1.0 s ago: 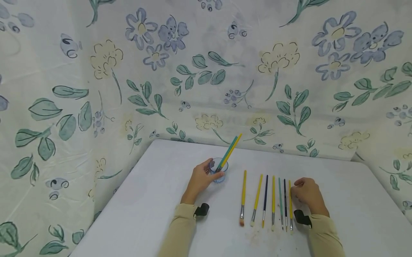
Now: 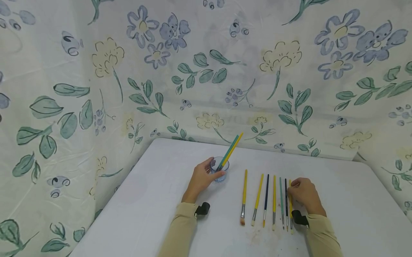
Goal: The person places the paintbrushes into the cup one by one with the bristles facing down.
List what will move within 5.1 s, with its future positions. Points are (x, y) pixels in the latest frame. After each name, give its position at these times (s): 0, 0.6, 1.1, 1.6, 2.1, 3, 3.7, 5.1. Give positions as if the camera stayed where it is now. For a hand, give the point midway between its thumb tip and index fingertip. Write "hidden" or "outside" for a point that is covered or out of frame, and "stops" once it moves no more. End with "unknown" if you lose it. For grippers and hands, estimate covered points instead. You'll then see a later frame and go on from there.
thin black paintbrush: (286, 203) (286, 203) (290, 207) (292, 206) (289, 201) (279, 187) (280, 181) (245, 147)
right hand: (280, 186) (277, 187) (276, 192) (277, 192) (272, 185) (267, 168) (269, 163) (241, 138)

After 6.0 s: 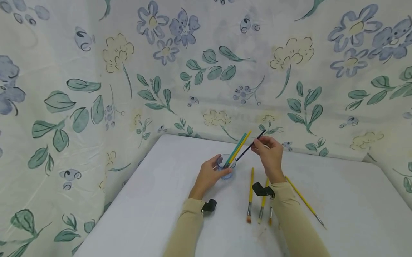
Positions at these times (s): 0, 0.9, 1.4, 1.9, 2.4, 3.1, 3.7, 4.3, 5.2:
thin black paintbrush: (248, 149) (242, 154) (237, 154) stops
thin yellow paintbrush: (305, 201) (305, 201) (305, 201) (305, 201) (305, 201) (304, 201) (302, 199) (294, 193) (273, 154)
right hand: (244, 139) (239, 143) (251, 149) (273, 162) (283, 177) (281, 188) (283, 183) (282, 175) (269, 143)

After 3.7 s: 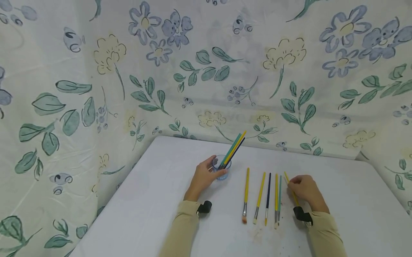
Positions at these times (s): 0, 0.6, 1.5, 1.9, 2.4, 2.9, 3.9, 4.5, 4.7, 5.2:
thin yellow paintbrush: (295, 198) (288, 192) (267, 154) (258, 149) (251, 142) (241, 142) (237, 156) stops
right hand: (278, 183) (277, 175) (263, 143) (254, 138) (247, 133) (236, 134) (236, 140) (271, 152) (277, 159) (277, 176)

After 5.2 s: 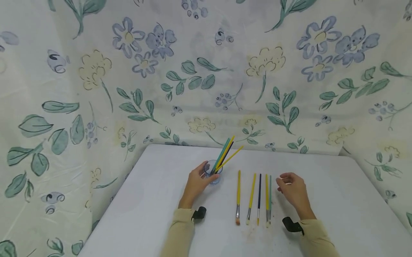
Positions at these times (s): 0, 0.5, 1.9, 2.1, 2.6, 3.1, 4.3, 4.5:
yellow flat paintbrush: (267, 201) (267, 201) (270, 197) (269, 192) (263, 177) (256, 168) (241, 150) (236, 151)
right hand: (267, 177) (262, 185) (259, 185) (258, 179) (255, 168) (249, 161) (234, 146) (230, 145)

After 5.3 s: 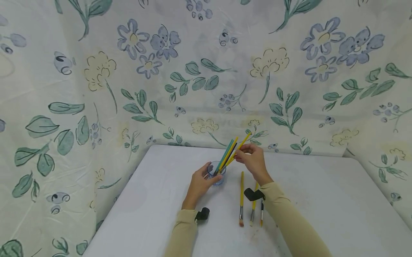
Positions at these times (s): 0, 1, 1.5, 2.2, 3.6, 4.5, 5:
thin teal paintbrush: (275, 206) (275, 206) (275, 206) (277, 194) (285, 201) (271, 169) (260, 154)
right hand: (227, 149) (237, 151) (256, 163) (256, 187) (265, 192) (261, 163) (251, 149)

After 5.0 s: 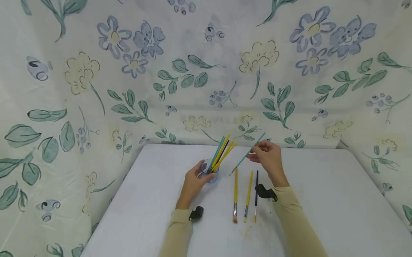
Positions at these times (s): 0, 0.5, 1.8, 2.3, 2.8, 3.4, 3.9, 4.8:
thin teal paintbrush: (247, 154) (233, 150) (225, 147) (222, 150) (217, 154) stops
right hand: (243, 146) (231, 140) (218, 143) (215, 144) (218, 142) (236, 147) (246, 164) (242, 181)

